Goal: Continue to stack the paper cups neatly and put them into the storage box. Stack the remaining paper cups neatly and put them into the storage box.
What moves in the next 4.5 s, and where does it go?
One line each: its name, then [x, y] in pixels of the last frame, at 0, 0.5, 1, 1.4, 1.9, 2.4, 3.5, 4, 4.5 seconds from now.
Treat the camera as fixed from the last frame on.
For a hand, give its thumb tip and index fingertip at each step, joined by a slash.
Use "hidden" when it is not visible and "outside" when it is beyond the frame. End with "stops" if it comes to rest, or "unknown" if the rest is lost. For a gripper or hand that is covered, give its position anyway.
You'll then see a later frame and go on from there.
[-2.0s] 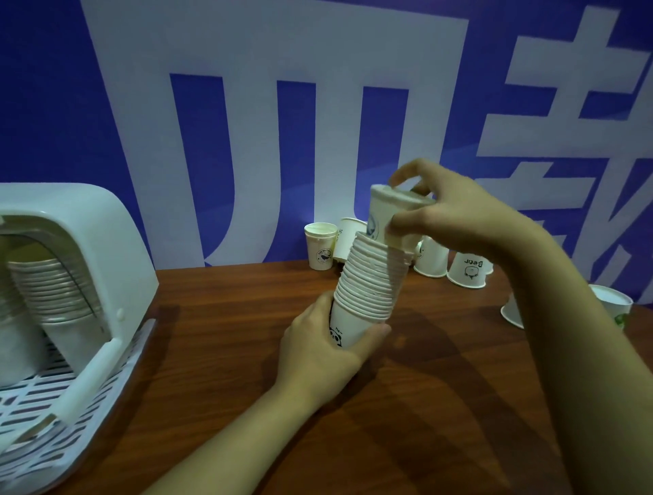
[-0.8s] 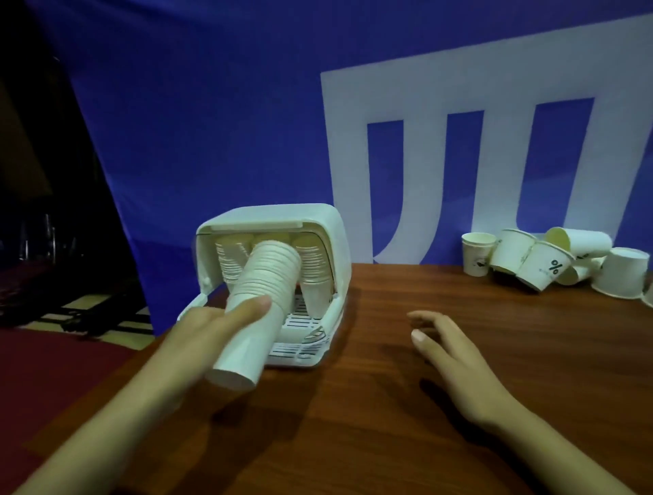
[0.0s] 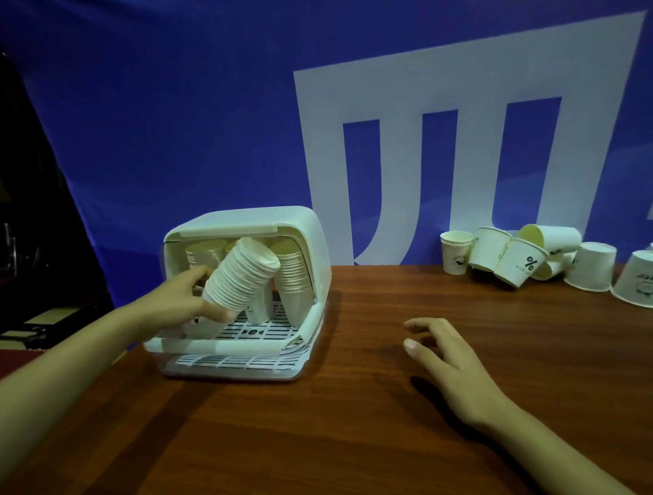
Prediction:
tall stack of paper cups: [233, 286] [216, 290] [205, 291] [199, 293] [209, 291] stops
clear storage box lid with white handle: [230, 232] [230, 232] [230, 232] [230, 232] [230, 232] [226, 244] [235, 229] [254, 231] [254, 231]
left hand: [237, 319]/[230, 285] [236, 320]/[226, 303] [224, 320]/[197, 311] [214, 315]/[180, 319] [197, 276]/[175, 266] [179, 255]/[191, 240] [197, 254]/[200, 229] [385, 348]/[390, 346] [469, 299]/[462, 284]
right hand: [406, 337]/[401, 322] [406, 339]/[401, 327] [405, 350]/[398, 337] [399, 360]/[392, 341] [397, 361]/[394, 345] [395, 360]/[392, 342] [394, 367]/[391, 353] [399, 355]/[395, 344] [522, 307]/[518, 301]

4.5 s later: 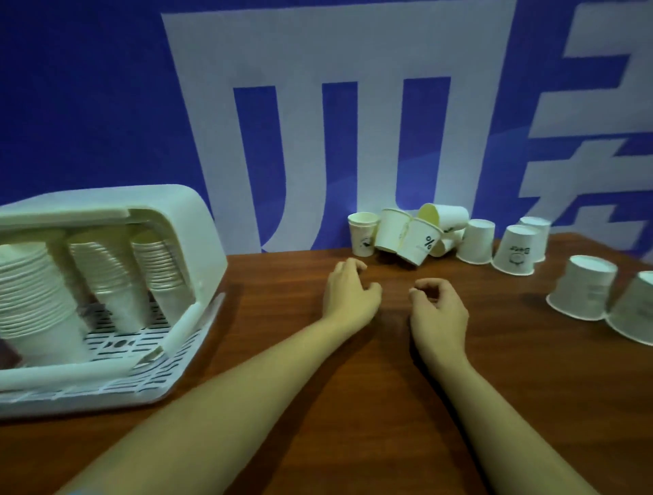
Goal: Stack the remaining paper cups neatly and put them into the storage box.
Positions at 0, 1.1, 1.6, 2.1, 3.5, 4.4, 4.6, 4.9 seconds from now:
short stack of paper cups with blue logo: [363, 234] [372, 322] [308, 299] [303, 291] [347, 307] [343, 303] [342, 305] [335, 314]
white paper cup: [392, 230] [392, 230] [392, 230] [321, 222] hidden hidden hidden hidden
paper cup with percent sign: [419, 242] [419, 242] [419, 242] [419, 242] [419, 242] [398, 226] [373, 236] [350, 261]
left hand: [372, 281]/[366, 266] [376, 303]/[381, 274] [334, 311]/[292, 282] [323, 301]/[292, 283] [369, 333]/[343, 309] [369, 328]/[346, 300] [369, 330]/[346, 295] [368, 331]/[347, 292]
right hand: [418, 285]/[415, 280] [395, 284]/[392, 279] [370, 278]/[357, 249] [303, 237]/[331, 198] [390, 252]/[389, 245] [385, 227]/[403, 226] [353, 243]/[381, 224] [331, 275]/[358, 240]

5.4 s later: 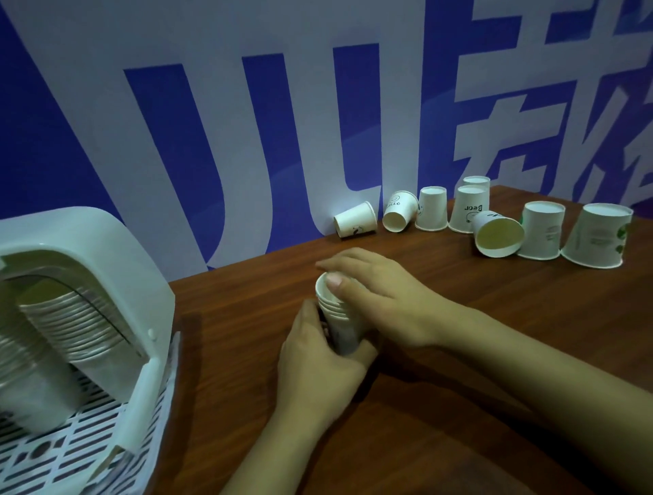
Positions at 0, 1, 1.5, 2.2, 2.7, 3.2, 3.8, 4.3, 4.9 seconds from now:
short stack of paper cups with blue logo: [342, 322] [354, 315] [354, 315] [356, 323] [353, 314] [354, 312] [356, 313] [355, 312] [336, 319]
second paper cup with percent sign: [497, 234] [435, 247] [403, 269] [365, 272] [362, 280] hidden hidden hidden hidden
paper cup with green leaf print: [541, 230] [541, 230] [541, 230] [541, 230] [509, 230] [478, 230] [395, 227] [402, 198] [331, 258]
left hand: [382, 340]/[347, 310] [385, 335]/[350, 305] [382, 336]/[351, 305] [390, 334]/[357, 300] [383, 336]/[351, 308] [383, 335]/[350, 305] [388, 334]/[355, 301] [391, 334]/[355, 296] [369, 324]/[332, 300]
right hand: [329, 275]/[316, 268] [451, 231]/[470, 250] [413, 283]/[397, 243] [349, 265]/[365, 189] [506, 214]/[548, 170] [458, 244]/[481, 219] [403, 220]/[440, 229] [388, 206]/[418, 197] [338, 289]/[317, 232]

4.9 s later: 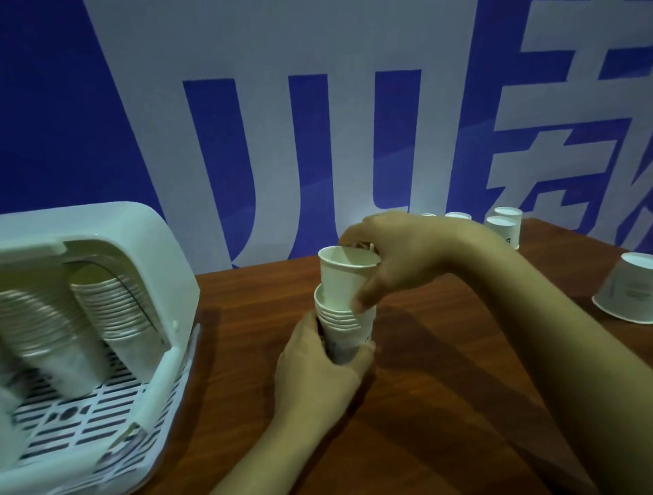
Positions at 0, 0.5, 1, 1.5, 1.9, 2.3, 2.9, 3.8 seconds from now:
short stack of paper cups with blue logo: [345, 335] [321, 316] [322, 316] [323, 317] [326, 324] [326, 322] [371, 335] [374, 335]
paper cup with green leaf print: [347, 276] [318, 286] hidden hidden hidden hidden hidden hidden
paper cup with round blue logo: [381, 238] [381, 238] [366, 238] [354, 207] [310, 256] [311, 282] [372, 299] hidden
second paper cup with green leaf print: [627, 288] [627, 288] [627, 288] [627, 288] [627, 288] [627, 288] [637, 275] [477, 247]
left hand: [376, 345]/[343, 316] [344, 325]/[307, 313] [345, 322]/[308, 308] [347, 321]/[310, 307] [347, 323]/[312, 316] [342, 336]/[309, 307] [403, 365]/[372, 317] [406, 366]/[380, 332]
right hand: [350, 307]/[337, 248] [326, 234]/[317, 247] [377, 242]/[388, 241] [341, 179]/[359, 161] [274, 240]/[265, 193] [288, 294]/[290, 247] [580, 269]/outside [474, 271]/[484, 251]

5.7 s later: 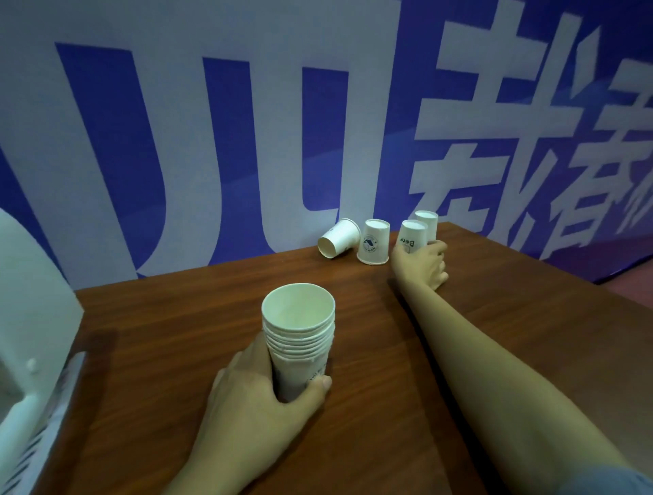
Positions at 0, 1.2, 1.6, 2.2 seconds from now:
paper cup with bear print: [411, 240] [288, 290] [291, 304] [299, 301]
second paper cup with round blue logo: [374, 242] hidden hidden [358, 242]
right hand: [397, 245]/[430, 249] [286, 330]/[255, 258] [266, 328]/[257, 296] [336, 256]/[387, 242]

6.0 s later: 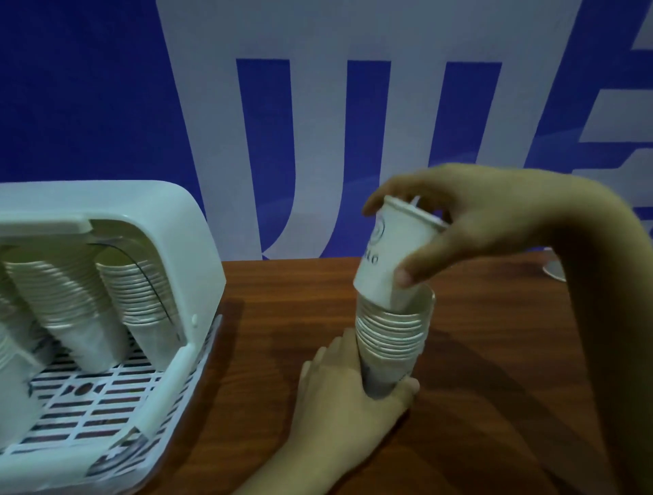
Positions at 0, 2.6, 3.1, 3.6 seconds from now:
white paper cup with small print: [555, 267] hidden [412, 239] [374, 286]

